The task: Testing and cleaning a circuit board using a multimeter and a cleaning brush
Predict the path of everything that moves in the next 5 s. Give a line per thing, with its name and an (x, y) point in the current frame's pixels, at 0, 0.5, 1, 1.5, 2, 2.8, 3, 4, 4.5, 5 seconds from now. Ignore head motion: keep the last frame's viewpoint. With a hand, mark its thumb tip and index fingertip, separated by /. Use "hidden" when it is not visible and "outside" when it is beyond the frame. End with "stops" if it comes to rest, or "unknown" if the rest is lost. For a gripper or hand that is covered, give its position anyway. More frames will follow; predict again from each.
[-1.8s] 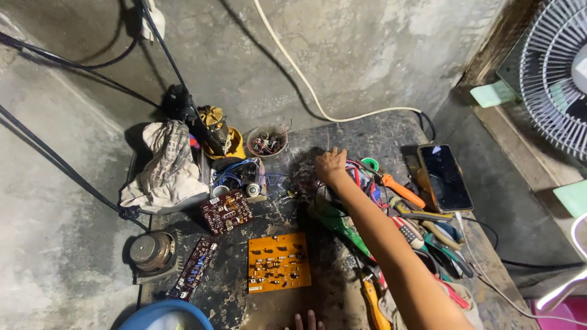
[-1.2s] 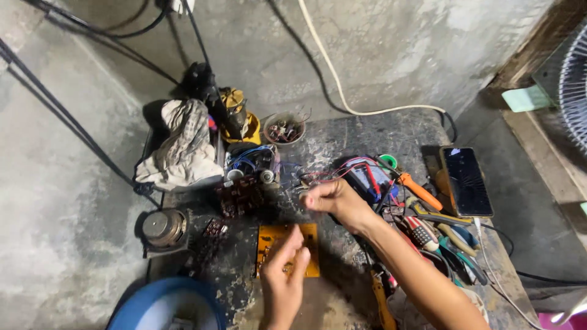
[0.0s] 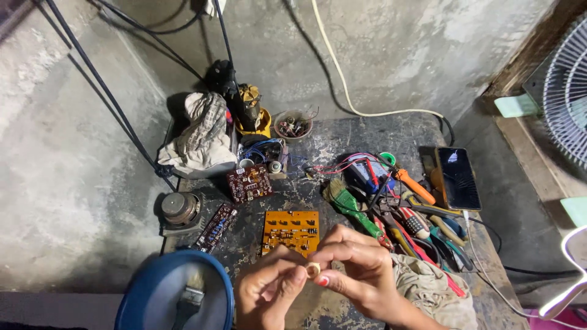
small tan ring: (313, 270) (340, 326) outside (331, 304) (318, 280) (292, 162) (284, 123) hidden hidden hidden
left hand: (304, 271)/(317, 278) outside/(345, 321) outside (336, 306)/(329, 291) (330, 282)/(313, 272) (293, 167)/(295, 164) (288, 128)/(275, 114) (281, 230)/(288, 222) (271, 253)/(295, 258) (286, 272)/(314, 273)
right hand: (317, 276)/(309, 262) outside/(332, 313) outside (325, 288)/(324, 283) (328, 297)/(327, 275) (322, 302)/(324, 299) (324, 299)/(328, 301) (323, 196)/(324, 197) (339, 251)/(334, 244) (315, 288)/(297, 274)

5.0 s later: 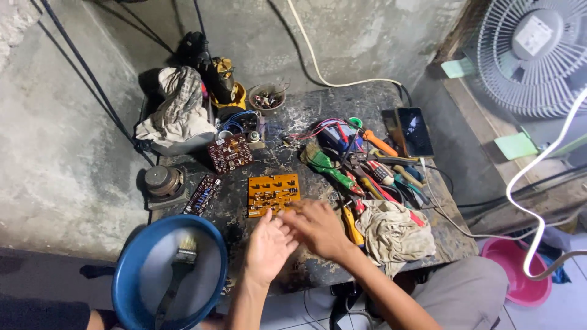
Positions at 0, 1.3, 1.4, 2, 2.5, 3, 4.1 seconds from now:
off-white wiping rag: (394, 234) (396, 223) (392, 224) (311, 208) (276, 264) (331, 314) (292, 301)
left hand: (270, 211)/(295, 211) (382, 200)/(397, 222) (379, 200)/(397, 219) (242, 281)/(260, 284) (259, 236)/(254, 223) (302, 280)/(308, 288) (302, 315)/(274, 292)
right hand: (297, 225)/(281, 214) (405, 236)/(404, 222) (402, 231)/(403, 230) (308, 232)/(315, 209) (272, 251)/(262, 235) (315, 289)/(328, 291) (293, 285)/(299, 284)

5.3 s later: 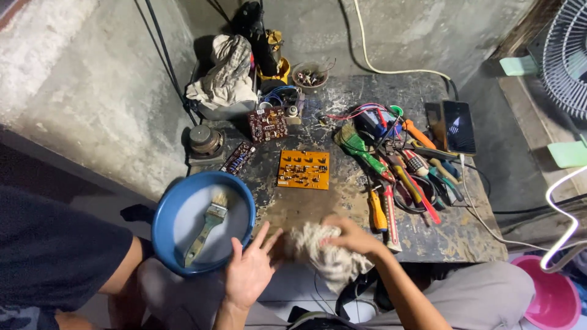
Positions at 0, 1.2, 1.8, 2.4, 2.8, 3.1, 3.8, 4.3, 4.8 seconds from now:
orange circuit board: (304, 170) (304, 170) (304, 170) (304, 170) (304, 170) (304, 170) (304, 170) (306, 173) (262, 125)
off-white wiping rag: (328, 253) (339, 216) (313, 222) (347, 215) (289, 254) (314, 217) (323, 232) (341, 230) (334, 152)
left hand: (234, 237)/(270, 221) (277, 245)/(278, 231) (294, 242)/(299, 224) (309, 254)/(314, 224) (285, 247)/(297, 246) (292, 239)/(291, 229) (286, 182)/(288, 175) (288, 169)/(288, 155) (236, 123)/(242, 123)
right hand: (325, 242)/(318, 234) (332, 239)/(343, 209) (318, 231)/(312, 211) (362, 197)/(355, 204) (295, 276)/(296, 257) (323, 228)/(322, 214) (337, 246)/(325, 223) (353, 249)/(347, 220) (317, 159)/(330, 152)

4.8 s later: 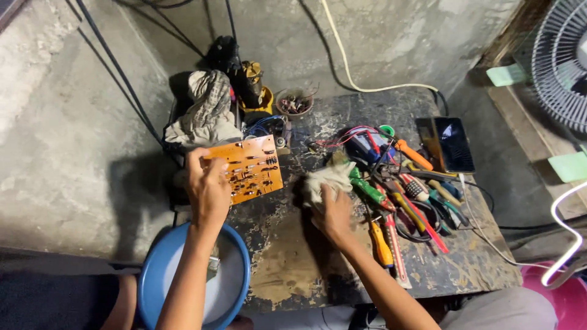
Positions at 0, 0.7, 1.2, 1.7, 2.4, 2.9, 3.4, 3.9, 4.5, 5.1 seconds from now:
orange circuit board: (246, 170) (275, 197) (296, 215) (289, 213) (299, 219) (301, 220) (302, 217) (303, 221) (303, 215) (304, 220)
green brush with red-tipped handle: (365, 187) (365, 187) (365, 187) (365, 187) (357, 183) (353, 232) (307, 262) (299, 271) (313, 280) (351, 254)
off-white wiping rag: (327, 185) (327, 324) (323, 318) (452, 270) (460, 254) stops
left hand: (218, 170)/(225, 170) (254, 192)/(260, 189) (277, 211)/(279, 209) (273, 209)/(260, 201) (276, 225)/(271, 218) (282, 225)/(276, 219) (281, 227)/(281, 217) (280, 229)/(282, 221) (282, 226)/(281, 218) (285, 228)/(286, 219)
right hand: (310, 194)/(322, 183) outside (362, 329)/(329, 326) (476, 287)/(463, 251) (373, 193)/(383, 188) (374, 220)/(381, 220) (316, 263)/(314, 263) (314, 276)/(309, 276) (326, 289)/(323, 287) (368, 243)/(366, 244)

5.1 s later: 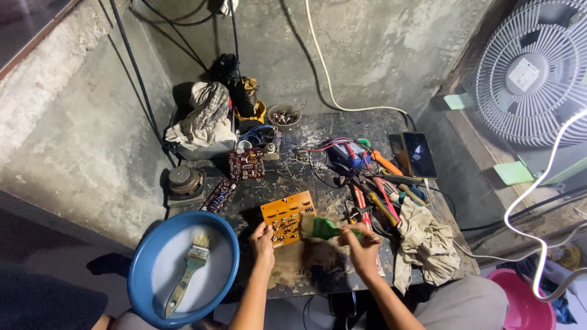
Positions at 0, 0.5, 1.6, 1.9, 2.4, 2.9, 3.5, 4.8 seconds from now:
green brush with red-tipped handle: (330, 229) (317, 224) (295, 243) (328, 217) (332, 210) (306, 205) (318, 181) (284, 222)
left hand: (271, 226)/(272, 218) (271, 225)/(271, 217) (266, 226)/(270, 220) (267, 225)/(270, 219) (269, 222)/(270, 218) (272, 222)/(268, 219) (267, 226)/(266, 219) (252, 221)/(266, 218)
right hand: (345, 229)/(344, 230) (332, 225)/(331, 228) (306, 257)/(305, 267) (336, 229)/(331, 229) (336, 211)/(336, 211) (316, 203)/(315, 203) (325, 183)/(323, 185) (294, 241)/(290, 236)

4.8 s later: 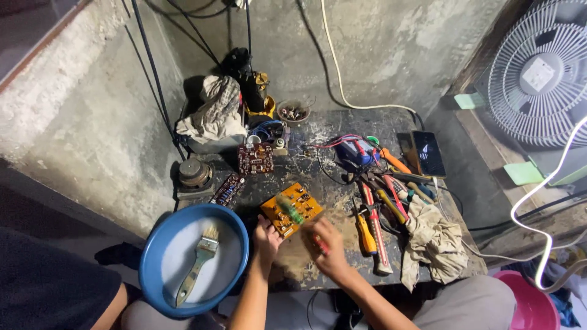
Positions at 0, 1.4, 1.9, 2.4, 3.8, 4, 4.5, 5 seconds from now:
green brush with red-tipped handle: (296, 216) (314, 226) (314, 226) (322, 201) (324, 212) (328, 205) (320, 214) (327, 203)
left hand: (259, 216)/(273, 214) (280, 225)/(278, 215) (280, 227)/(280, 218) (279, 230)/(278, 217) (281, 225)/(281, 216) stops
right hand: (304, 236)/(300, 231) (330, 236)/(322, 239) (329, 230)/(324, 228) (333, 210)/(330, 209) (344, 215)/(343, 216) (351, 209)/(351, 207) (343, 212)/(343, 211) (347, 209)/(347, 207)

